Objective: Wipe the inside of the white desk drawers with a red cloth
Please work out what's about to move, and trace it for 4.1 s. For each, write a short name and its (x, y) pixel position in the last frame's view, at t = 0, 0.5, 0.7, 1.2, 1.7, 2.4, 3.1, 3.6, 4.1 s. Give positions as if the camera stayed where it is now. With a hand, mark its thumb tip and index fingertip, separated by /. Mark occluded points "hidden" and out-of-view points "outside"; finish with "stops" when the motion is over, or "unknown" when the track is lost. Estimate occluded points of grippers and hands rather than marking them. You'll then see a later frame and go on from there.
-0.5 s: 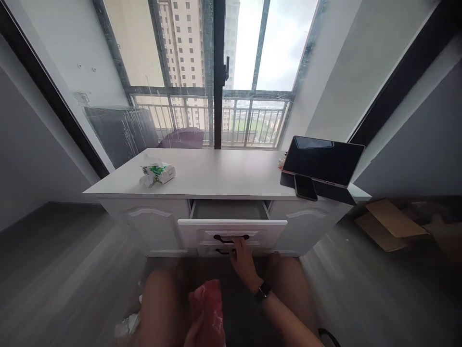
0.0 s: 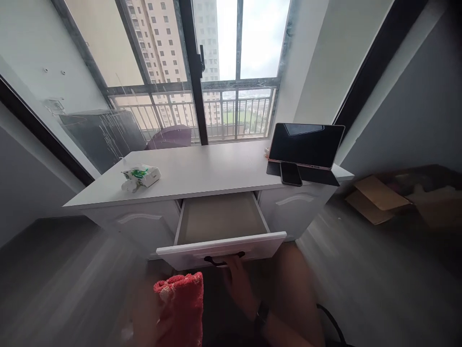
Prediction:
red cloth: (202, 264) (205, 220) (233, 206) (257, 236) (252, 237) (244, 199) (229, 238) (224, 220) hidden
white drawer with black handle: (224, 254) (226, 261) (226, 261) (230, 260) (228, 267) (233, 266) (226, 261) (231, 264) (235, 264)
right hand: (227, 270)/(220, 260) (228, 280)/(220, 270) (228, 279)/(220, 272) (225, 282)/(218, 273) (220, 288)/(213, 278) (224, 285)/(221, 275) (229, 280)/(221, 273) stops

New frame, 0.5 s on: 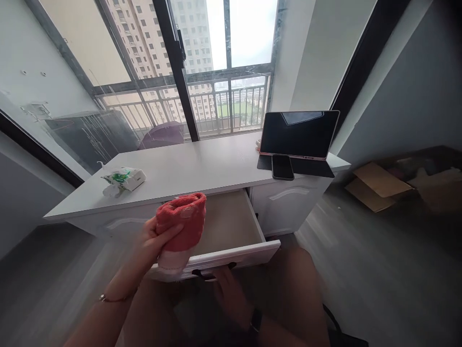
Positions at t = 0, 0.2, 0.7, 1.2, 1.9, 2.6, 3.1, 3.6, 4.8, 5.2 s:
red cloth: (182, 227) (218, 207) (247, 236) (244, 237) (236, 197) (220, 239) (216, 220) hidden (195, 247) (114, 255)
white drawer with black handle: (214, 264) (215, 264) (220, 262) (219, 269) (224, 267) (215, 264) (221, 266) (225, 267) (217, 266) (213, 263)
left hand: (192, 217)/(192, 207) (216, 213)/(214, 215) (241, 245)/(248, 239) (230, 239)/(245, 239) (232, 194)/(238, 194) (206, 249)/(220, 246) (203, 226)/(216, 226) unknown
right hand: (218, 283)/(210, 273) (218, 283)/(209, 275) (215, 286)/(208, 277) (211, 291)/(203, 282) (213, 289)/(211, 279) (219, 283)/(211, 276) (218, 288)/(210, 278) (219, 286)/(208, 276) (220, 288)/(212, 273) (252, 283)/(246, 272)

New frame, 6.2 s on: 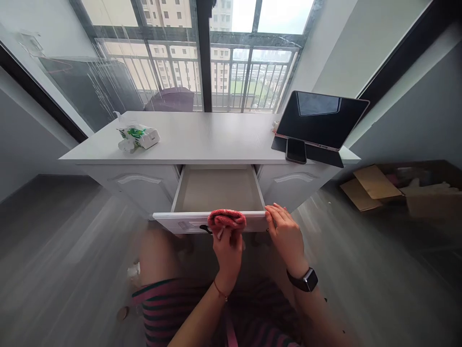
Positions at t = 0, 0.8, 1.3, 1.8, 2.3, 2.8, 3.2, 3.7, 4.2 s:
red cloth: (227, 221) (246, 234) (172, 231) (238, 219) (214, 220) (174, 229) (195, 232) (205, 244) (206, 247)
white drawer with black handle: (217, 224) (217, 224) (217, 224) (217, 224) (217, 224) (217, 224) (219, 219) (217, 195) (217, 179)
left hand: (236, 232)/(236, 224) (239, 239)/(241, 236) (184, 231)/(180, 233) (235, 226)/(238, 221) (211, 227)/(213, 226) (187, 232)/(181, 231) (205, 237)/(199, 230) (206, 242)/(204, 236) (200, 239)/(203, 234)
right hand: (267, 215)/(263, 208) (268, 214)/(265, 207) (266, 213)/(264, 207) (266, 211)/(263, 207) (266, 212)/(263, 206) (244, 226)/(242, 216) (220, 226)/(217, 224) (216, 203)/(217, 203) (216, 183)/(217, 185)

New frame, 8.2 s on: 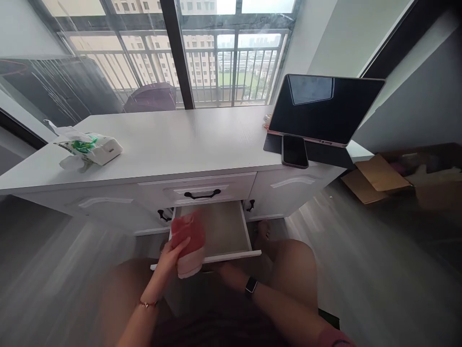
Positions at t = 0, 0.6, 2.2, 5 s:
red cloth: (188, 243) (237, 241) (220, 216) (187, 232)
left hand: (190, 237)/(190, 234) (232, 250)/(233, 250) (216, 221)/(223, 215) (183, 242)/(190, 232)

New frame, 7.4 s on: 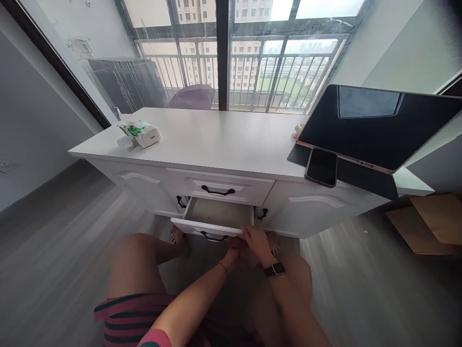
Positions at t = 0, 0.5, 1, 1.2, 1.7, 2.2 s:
red cloth: (237, 242) (202, 240) (181, 233) (198, 234) (202, 249) (185, 257)
left hand: (248, 250)/(245, 242) (209, 241)/(205, 235) (188, 232)/(181, 227) (199, 232)/(194, 225) (200, 249)/(198, 243) (178, 259)/(179, 253)
right hand: (242, 227)/(244, 233) (242, 227)/(244, 234) (240, 227)/(243, 233) (240, 225)/(244, 233) (228, 230)/(226, 229) (210, 236)/(206, 233)

